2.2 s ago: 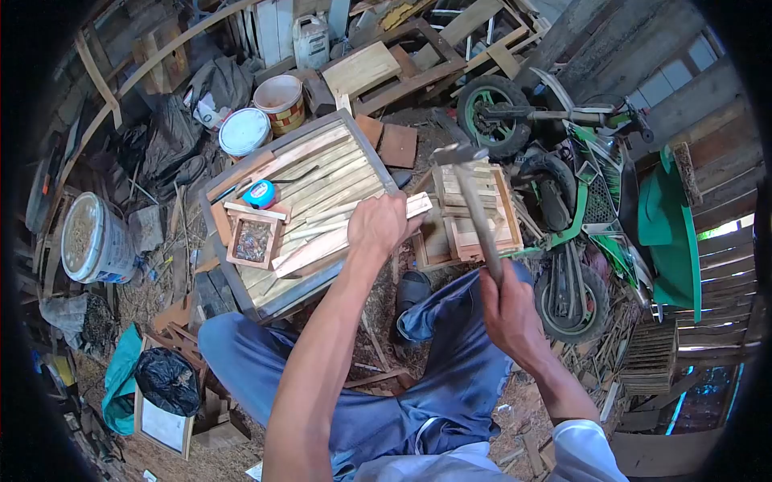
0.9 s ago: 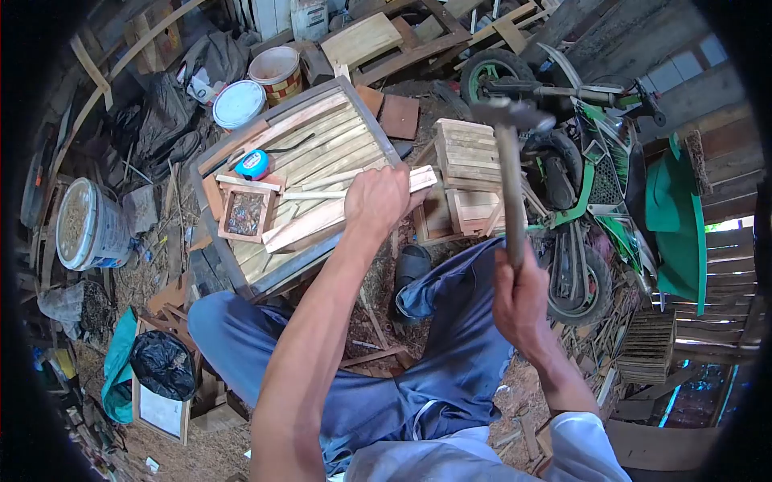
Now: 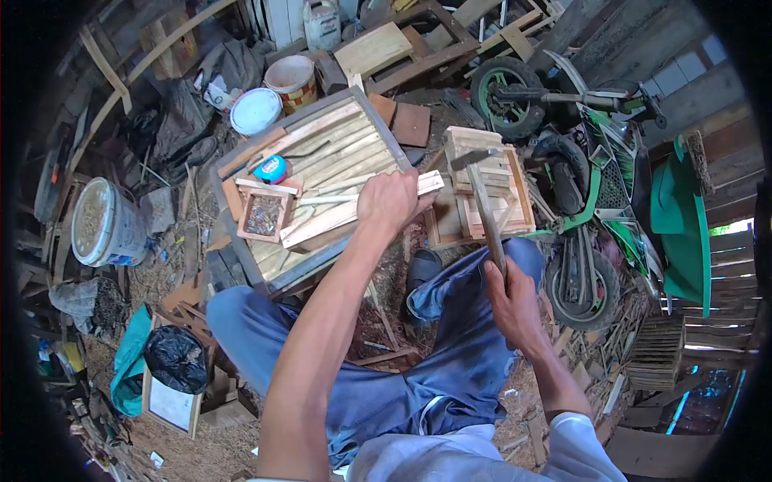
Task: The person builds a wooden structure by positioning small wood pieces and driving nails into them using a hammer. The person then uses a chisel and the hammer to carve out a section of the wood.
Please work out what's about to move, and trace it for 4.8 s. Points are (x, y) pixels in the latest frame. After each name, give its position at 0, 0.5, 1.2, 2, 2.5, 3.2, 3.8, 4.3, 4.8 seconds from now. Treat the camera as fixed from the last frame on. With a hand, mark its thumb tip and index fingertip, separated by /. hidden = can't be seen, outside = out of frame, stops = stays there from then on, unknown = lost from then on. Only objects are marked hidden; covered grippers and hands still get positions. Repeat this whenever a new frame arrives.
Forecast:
wooden-handled hammer: (485, 207) (484, 212) (467, 211) (484, 192) (467, 207) (476, 202) (492, 206) (492, 180) (462, 216)
left hand: (434, 197)/(403, 186) (440, 191)/(411, 175) (433, 196)/(404, 188) (432, 194)/(405, 186) (434, 193)/(406, 188) (434, 198)/(409, 189) (434, 197)/(408, 187) (437, 184)/(418, 166) (439, 186)/(405, 175)
right hand: (491, 264)/(496, 279) (491, 263)/(493, 275) (481, 258)/(489, 259) (489, 252)/(493, 250) (486, 254)/(491, 255) (491, 258)/(496, 257) (487, 263)/(491, 270) (472, 213)/(472, 207) (449, 230)/(451, 222)

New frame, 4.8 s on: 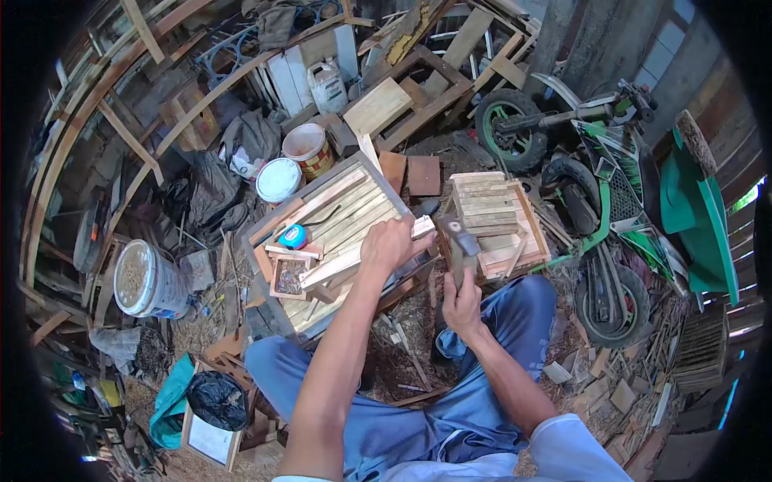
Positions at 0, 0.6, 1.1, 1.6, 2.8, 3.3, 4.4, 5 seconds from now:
wooden-handled hammer: (457, 263) (449, 259) (454, 254) (408, 284) (433, 271) (424, 279) (434, 272) (439, 271)
right hand: (446, 276)/(449, 269) (447, 281)/(451, 276) (448, 280)/(454, 270) (415, 311)/(423, 294) (433, 294)/(437, 283) (419, 299)/(426, 282) (428, 297)/(432, 283) (438, 299)/(437, 278)

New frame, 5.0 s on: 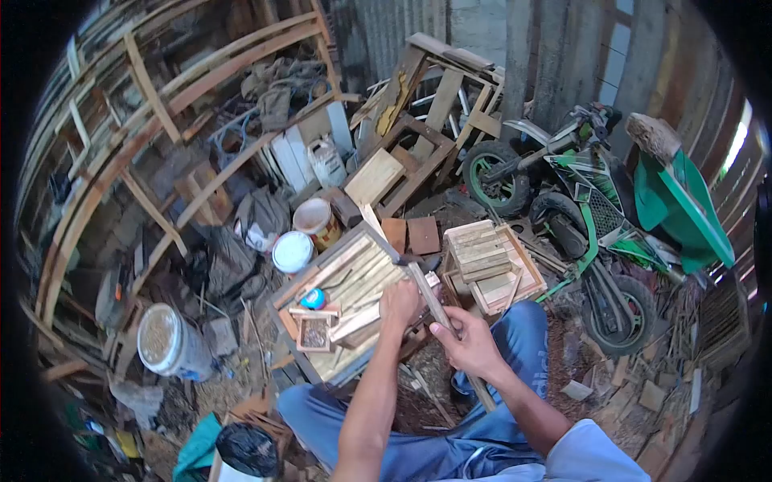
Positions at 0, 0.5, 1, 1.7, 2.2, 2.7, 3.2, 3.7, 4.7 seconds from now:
wooden-handled hammer: (434, 305) (490, 289) (458, 291) (460, 299) (458, 297) (469, 281) (456, 297) (447, 291) (450, 300)
right hand: (436, 326)/(434, 311) (486, 312)/(484, 310) (464, 311)/(472, 310) (470, 323)/(478, 322) (462, 327)/(470, 328) (472, 313)/(481, 316) (463, 321)/(471, 323) (456, 315)/(465, 316) (462, 325)/(468, 323)

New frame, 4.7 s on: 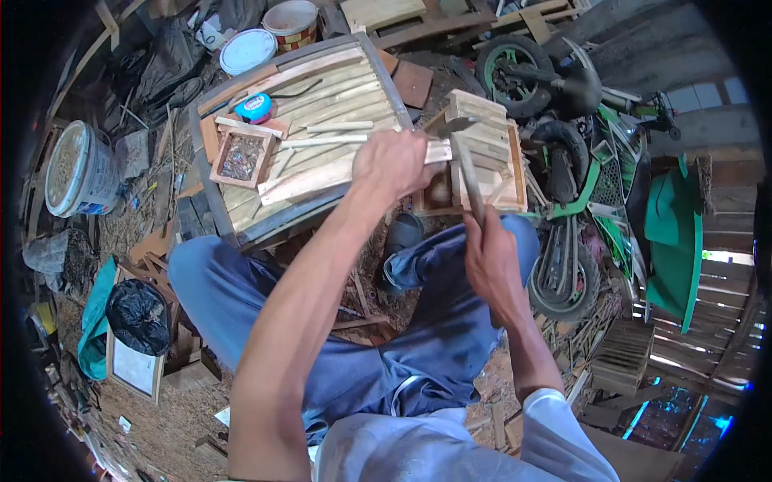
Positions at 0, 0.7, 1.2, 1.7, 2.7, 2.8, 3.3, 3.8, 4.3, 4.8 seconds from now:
wooden-handled hammer: (469, 178) (474, 172) (469, 178) (493, 171) (470, 171) (491, 159) (473, 173) (514, 167) (495, 177) (470, 188)
pale wooden slat assembly: (353, 171) (351, 164) (348, 155) (349, 157) (350, 157) (349, 158) (352, 162) (350, 157) stops
left hand: (438, 165)/(409, 156) (436, 158)/(409, 152) (430, 147)/(405, 142) (432, 150)/(404, 144) (434, 152)/(406, 144) (431, 153)/(403, 144) (433, 153)/(403, 146) (434, 151)/(405, 141) (437, 150)/(407, 132) (434, 155)/(408, 133)
right hand: (472, 222)/(479, 222) (476, 215)/(481, 215) (466, 214)/(472, 212) (475, 211)/(481, 210) (473, 210)/(479, 210) (479, 213)/(484, 214) (474, 211)/(481, 210) (499, 218)/(502, 218) (483, 200)/(476, 217) (448, 200)/(436, 219)

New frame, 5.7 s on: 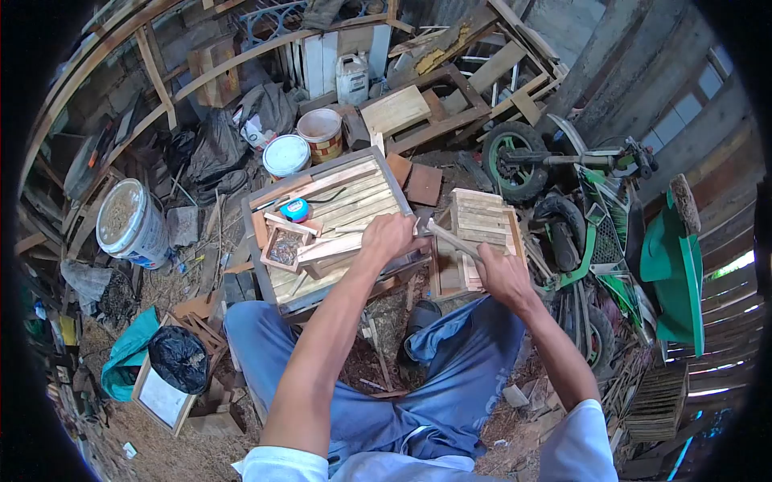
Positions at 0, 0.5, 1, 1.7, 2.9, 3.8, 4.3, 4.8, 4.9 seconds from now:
wooden-handled hammer: (458, 243) (454, 253) (458, 253) (465, 245) (440, 254) (462, 231) (462, 237) (473, 231) (457, 245)
left hand: (428, 242)/(405, 232) (423, 239)/(405, 229) (409, 235)/(405, 231) (429, 241)/(406, 227) stops
right hand: (478, 264)/(486, 255) (479, 267)/(485, 260) (480, 268)/(487, 259) (483, 256)/(490, 249) (437, 275)/(441, 279) (465, 264)/(473, 264) (474, 263)/(483, 266) (472, 261)/(481, 265) (469, 269)/(477, 269)

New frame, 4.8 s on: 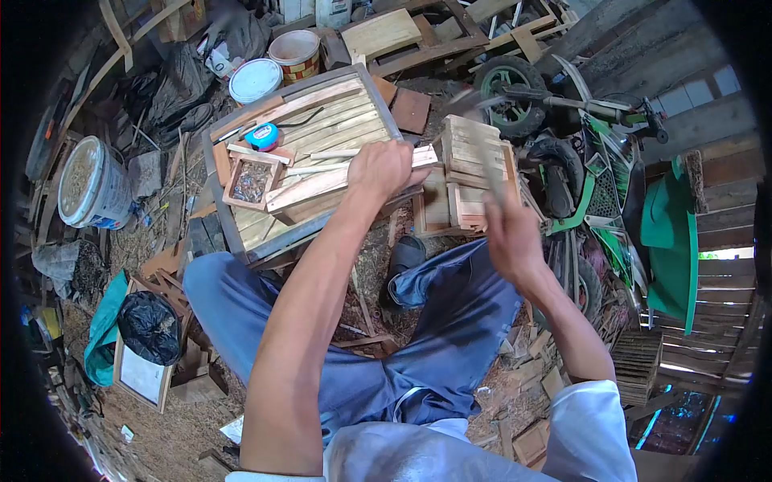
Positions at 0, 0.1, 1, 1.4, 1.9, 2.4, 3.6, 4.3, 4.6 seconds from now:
wooden-handled hammer: (489, 163) (465, 177) (463, 179) (470, 174) (489, 164) (475, 164) (493, 154) (484, 182) (482, 179)
left hand: (428, 173)/(401, 160) (430, 172)/(400, 160) (428, 176)/(400, 165) (427, 174)/(398, 159) (427, 174)/(398, 164) (427, 176)/(395, 161) (431, 177)/(397, 162) (425, 159)/(409, 137) (430, 165)/(397, 151)
right hand: (487, 200)/(495, 205) (480, 208)/(487, 209) (473, 211)/(483, 213) (482, 206)/(490, 210) (485, 199)/(490, 204) (488, 199)/(496, 202) (489, 196)/(492, 201) (479, 226)/(479, 208) (487, 232)/(487, 218)

